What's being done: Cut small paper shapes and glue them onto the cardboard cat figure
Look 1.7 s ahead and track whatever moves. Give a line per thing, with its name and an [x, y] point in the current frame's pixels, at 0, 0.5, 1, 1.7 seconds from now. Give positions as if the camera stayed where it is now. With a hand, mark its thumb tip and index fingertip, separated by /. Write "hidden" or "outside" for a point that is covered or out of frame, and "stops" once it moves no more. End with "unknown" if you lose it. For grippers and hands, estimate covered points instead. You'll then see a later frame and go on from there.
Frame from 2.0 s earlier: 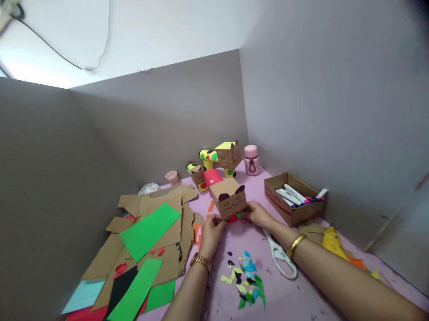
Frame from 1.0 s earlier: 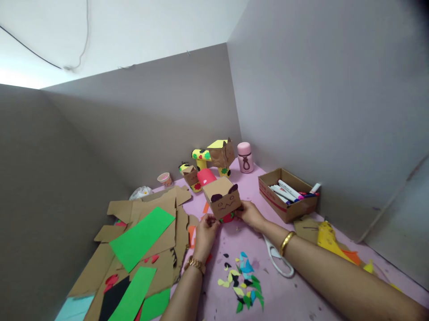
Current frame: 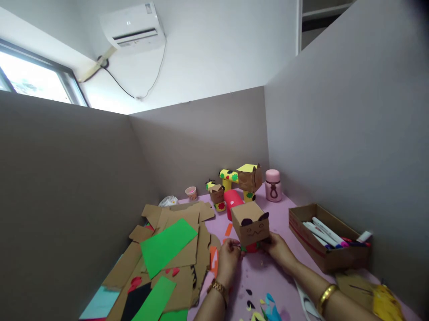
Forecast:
green paper star: [243, 249] hidden hidden [247, 257]

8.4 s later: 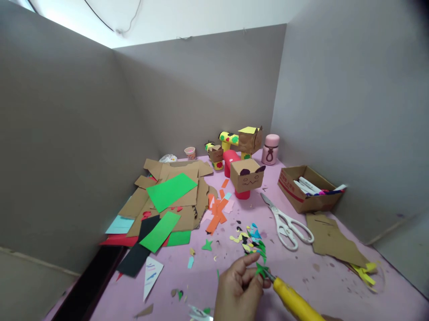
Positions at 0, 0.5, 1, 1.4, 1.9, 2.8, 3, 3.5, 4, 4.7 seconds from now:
cardboard cat figure with red body: [245, 177] [245, 177] [245, 177] [245, 177] [245, 177] [245, 177] [245, 177] [243, 175] [240, 171] [258, 173]
yellow hot glue gun: hidden hidden [335, 259] [335, 247] stops
green paper star: [262, 271] [262, 268] [265, 269] [267, 270] [263, 261] [257, 247] [245, 237] [230, 229] [225, 223] [257, 216]

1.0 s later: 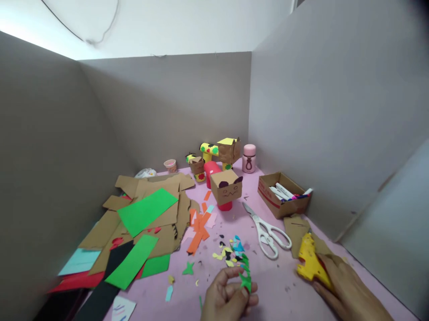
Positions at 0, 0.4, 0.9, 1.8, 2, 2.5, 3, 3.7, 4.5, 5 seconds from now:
cardboard cat figure with red body: [225, 187] [225, 187] [225, 187] [225, 187] [225, 187] [223, 188] [220, 185] [234, 188] [238, 193] [237, 192]
yellow hot glue gun: [313, 264] [310, 253] stops
green paper star: [247, 291] [250, 292] [246, 282] [240, 267] [227, 257] [212, 249] [207, 244] [233, 236] [242, 239] [238, 240]
right hand: [317, 277]/[314, 261] [272, 291]/[254, 293] [267, 287]/[260, 296] [245, 257]/[242, 256] [248, 223]/[249, 227] [236, 200]/[234, 170] [228, 192]/[224, 170] [251, 173]/[246, 171] [254, 180]/[250, 174] [254, 179]/[249, 176]

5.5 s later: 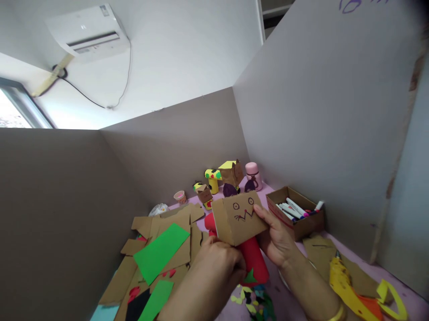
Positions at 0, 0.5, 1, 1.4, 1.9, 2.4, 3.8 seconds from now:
green paper star: [250, 277] [250, 275] [248, 272] [247, 269] [246, 269] [246, 271] [244, 273]
left hand: [237, 269]/[243, 289] [235, 272]/[240, 286] [232, 272]/[237, 277] [234, 267]/[234, 272] unknown
right hand: [253, 206]/[249, 204] [253, 206]/[249, 203] [254, 205]/[252, 202] [259, 202]/[257, 198] [259, 204]/[257, 200] stops

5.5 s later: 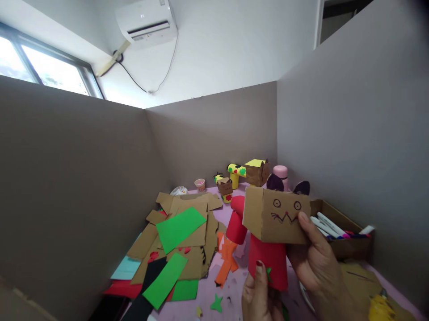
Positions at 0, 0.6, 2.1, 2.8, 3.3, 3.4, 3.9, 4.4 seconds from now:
cardboard cat figure with red body: [273, 223] [290, 216] [254, 233] [234, 222] [239, 225] stops
green paper star: hidden [270, 254] [244, 262] hidden hidden hidden hidden hidden
green paper star: [217, 304] [217, 304] [217, 304] [217, 304] [217, 304] [217, 304] [227, 302] outside
right hand: [297, 213]/[291, 202] [310, 209]/[312, 196] [267, 237]/[283, 216] [241, 228]/[254, 203] [250, 235]/[263, 208] [259, 239]/[269, 212] outside/[267, 317] outside

